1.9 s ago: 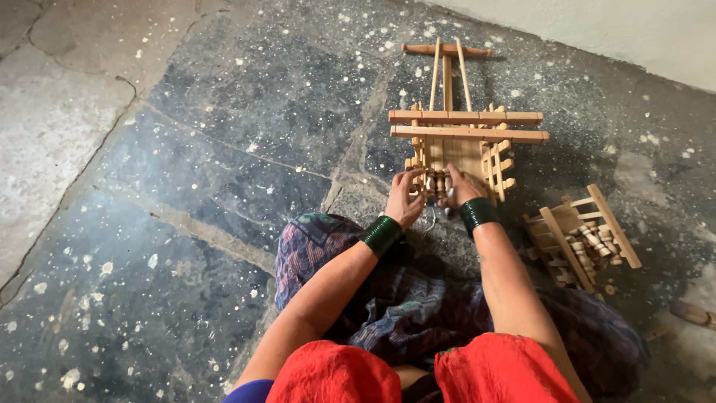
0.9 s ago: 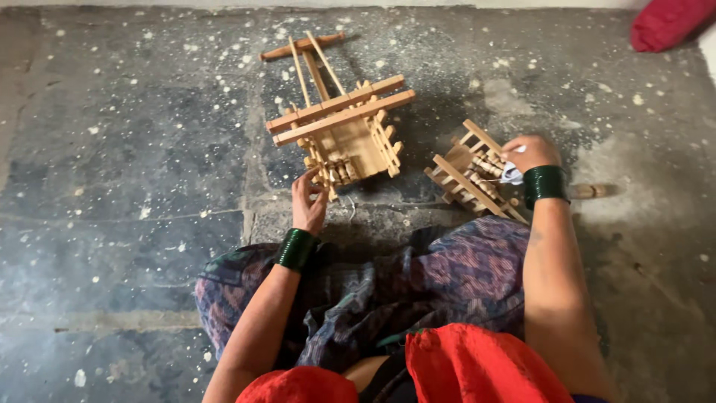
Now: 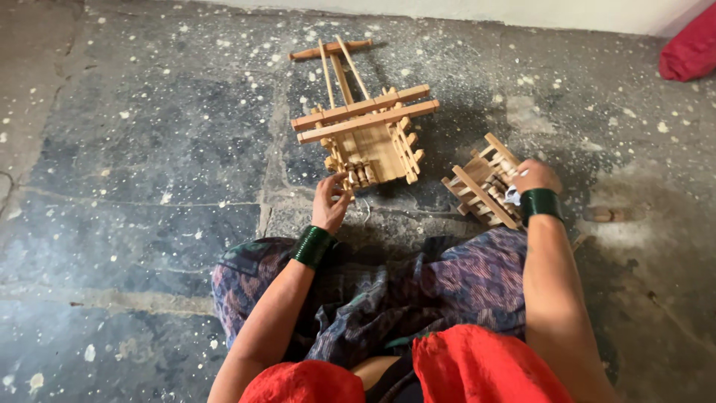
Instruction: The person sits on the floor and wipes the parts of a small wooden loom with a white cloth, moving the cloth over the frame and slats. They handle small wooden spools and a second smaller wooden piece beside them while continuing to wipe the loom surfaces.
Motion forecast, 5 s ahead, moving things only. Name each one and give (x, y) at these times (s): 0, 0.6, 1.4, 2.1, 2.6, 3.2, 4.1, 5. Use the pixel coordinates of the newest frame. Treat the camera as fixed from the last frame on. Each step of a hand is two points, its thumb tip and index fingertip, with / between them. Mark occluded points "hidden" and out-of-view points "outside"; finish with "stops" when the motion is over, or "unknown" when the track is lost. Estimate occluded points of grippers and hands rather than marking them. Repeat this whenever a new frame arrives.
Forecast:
white cloth: (512, 195) (408, 191) (367, 182) (387, 167) (392, 171) (389, 171) (397, 169) (383, 179)
small turned wooden spool: hidden (388, 182) (365, 165) (375, 175) (380, 185) (378, 180) (376, 174) (368, 178)
left hand: (350, 191)/(345, 175) (374, 194)/(377, 181) (368, 191)/(365, 166) (376, 189)/(366, 162) (384, 204)/(377, 161) (382, 200)/(373, 160) (361, 178)/(373, 170) (372, 192)/(368, 164)
right hand: (510, 173)/(516, 164) (398, 184)/(397, 170) (368, 189)/(371, 159) (393, 176)/(385, 163) (394, 177)/(393, 163) (389, 175)/(387, 166) (394, 171)/(394, 156) (383, 185)/(379, 169)

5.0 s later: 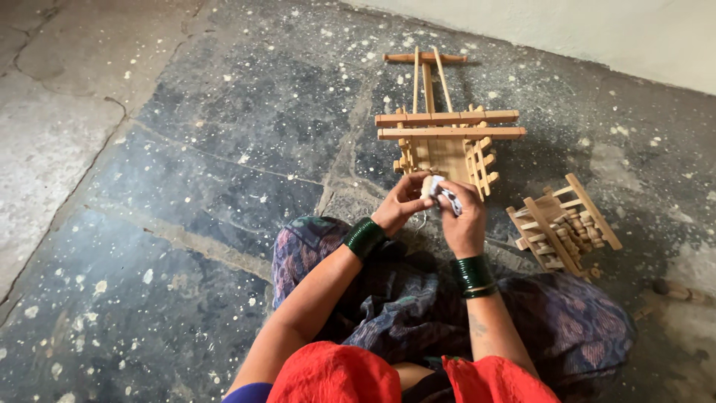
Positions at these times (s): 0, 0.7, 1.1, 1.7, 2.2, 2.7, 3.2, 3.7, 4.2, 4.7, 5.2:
white cloth: (444, 193) (435, 202) (436, 203) (430, 201) (447, 196) (440, 202) (447, 202) (442, 199) (437, 192) (436, 190) (431, 185)
left hand: (428, 202)/(430, 174) (414, 183)/(426, 182) (414, 182)/(426, 181) (408, 179)/(420, 182) (408, 173)/(417, 182) (423, 185)/(417, 164) (429, 198)/(437, 195) (412, 178)/(424, 174) (406, 170)/(415, 174) stops
right hand: (442, 198)/(443, 182) (432, 208)/(435, 194) (430, 206)/(435, 192) (424, 204)/(428, 191) (443, 201)/(445, 186) (435, 210)/(438, 193) (432, 207)/(440, 190) (441, 203)/(440, 187) (437, 198)/(435, 181) (432, 196)/(430, 179) (426, 193)/(427, 177)

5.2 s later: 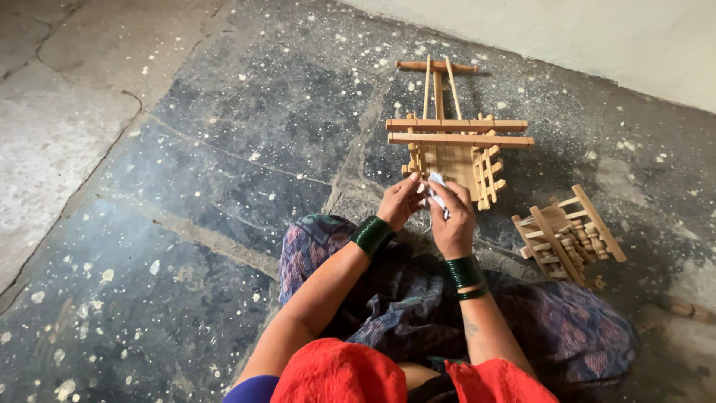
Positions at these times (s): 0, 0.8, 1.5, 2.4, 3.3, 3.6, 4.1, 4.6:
white cloth: (437, 190) (439, 194) (436, 202) hidden (455, 219) (451, 213) (448, 217) (454, 222)
small turned wooden spool: (422, 187) (423, 184) (424, 182) (421, 186) (459, 191) (455, 188) (450, 189) (448, 188)
left hand: (414, 173)/(427, 179) (420, 181)/(436, 178) (414, 178)/(420, 179) (406, 173)/(422, 184) (432, 204)/(426, 183) (427, 209)/(420, 180) stops
right hand: (432, 198)/(434, 182) (439, 203)/(441, 188) (439, 207)/(435, 192) (453, 221)/(455, 219) (457, 194)/(467, 188) (451, 188)/(460, 185) (445, 195)/(455, 187) (453, 204)/(462, 197)

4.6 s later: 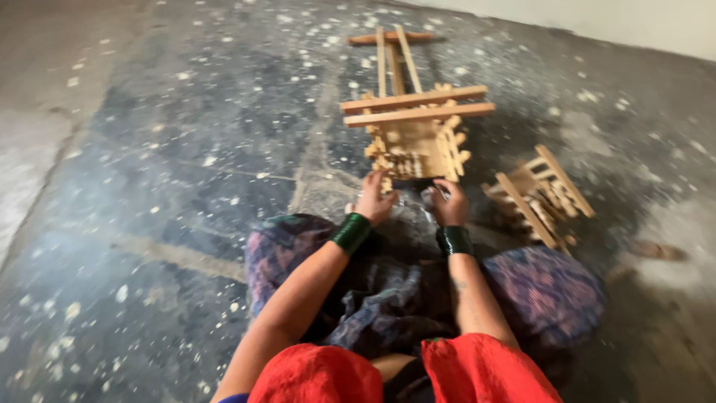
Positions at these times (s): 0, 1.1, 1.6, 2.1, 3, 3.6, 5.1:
white cloth: (430, 198) (537, 227) (506, 202) (435, 194) (417, 176) (434, 171) (423, 171)
small turned wooden spool: hidden (534, 208) (494, 187) (412, 181) (402, 177) (401, 174) (402, 169)
left hand: (399, 189)/(389, 161) (388, 189)/(389, 172) (409, 188)/(413, 181) (403, 175)/(415, 174) (389, 167)/(409, 165) (400, 173)/(401, 161) (398, 167)/(406, 165)
right hand: (427, 180)/(434, 171) (522, 204)/(515, 192) (498, 192)/(504, 173) (424, 191)/(436, 171) (416, 186)/(421, 171) (429, 181)/(436, 172) (423, 182)/(427, 168)

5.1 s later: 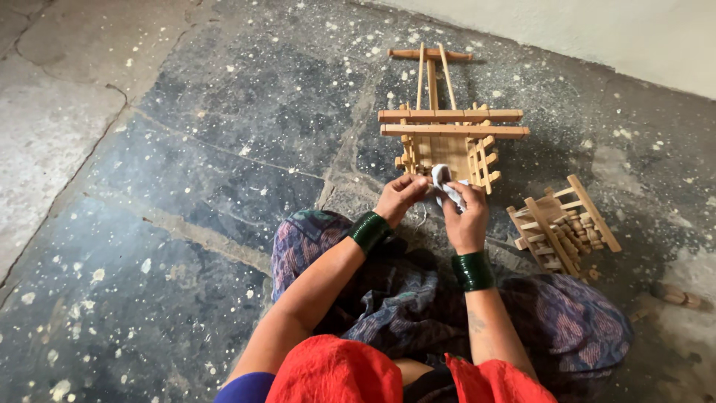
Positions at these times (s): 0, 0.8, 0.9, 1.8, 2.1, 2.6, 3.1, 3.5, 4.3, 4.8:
white cloth: (447, 187) (434, 186) (436, 193) (435, 181) (431, 182) (435, 182) (434, 183) (433, 180) (439, 185) (444, 186)
left hand: (423, 179)/(430, 178) (417, 176)/(418, 179) (420, 176)/(419, 179) (421, 175)/(418, 168) (414, 174)/(419, 171) (414, 172)/(413, 167) (412, 171)/(418, 168) (415, 172)/(420, 170) (419, 177)/(427, 168) (423, 183)/(428, 170)
right hand: (446, 197)/(452, 184) (437, 194)/(435, 173) (434, 200)/(435, 175) (429, 184)/(444, 154) (429, 184)/(436, 166) (436, 186)/(442, 168) (433, 182)/(437, 167) (437, 184)/(440, 169) (436, 185)/(440, 174) (442, 186)/(445, 177)

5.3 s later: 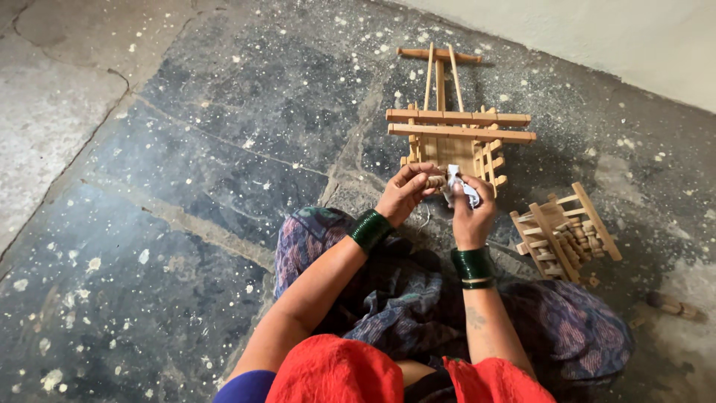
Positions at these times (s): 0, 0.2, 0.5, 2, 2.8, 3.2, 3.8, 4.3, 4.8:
white cloth: (461, 188) (442, 192) (457, 191) (462, 202) (478, 197) (466, 191) (454, 198) (474, 198) (468, 203)
small turned wooden spool: (435, 181) (433, 180) (432, 182) (444, 189) (453, 192) (458, 185) (445, 198) (450, 190) (449, 199)
left hand: (421, 176)/(430, 166) (423, 177)/(430, 168) (416, 171)/(422, 175) (424, 173)/(437, 173) (448, 199)/(455, 189) (445, 192)/(451, 183) (444, 202)/(454, 187) (424, 182)/(442, 181) (439, 201)/(451, 190)
right hand: (455, 184)/(461, 177) (442, 192)/(447, 182) (455, 189)/(460, 180) (450, 198)/(462, 183) (470, 195)/(476, 182) (460, 191)/(464, 180) (451, 204)/(460, 182) (463, 201)/(478, 179) (464, 199)/(466, 189)

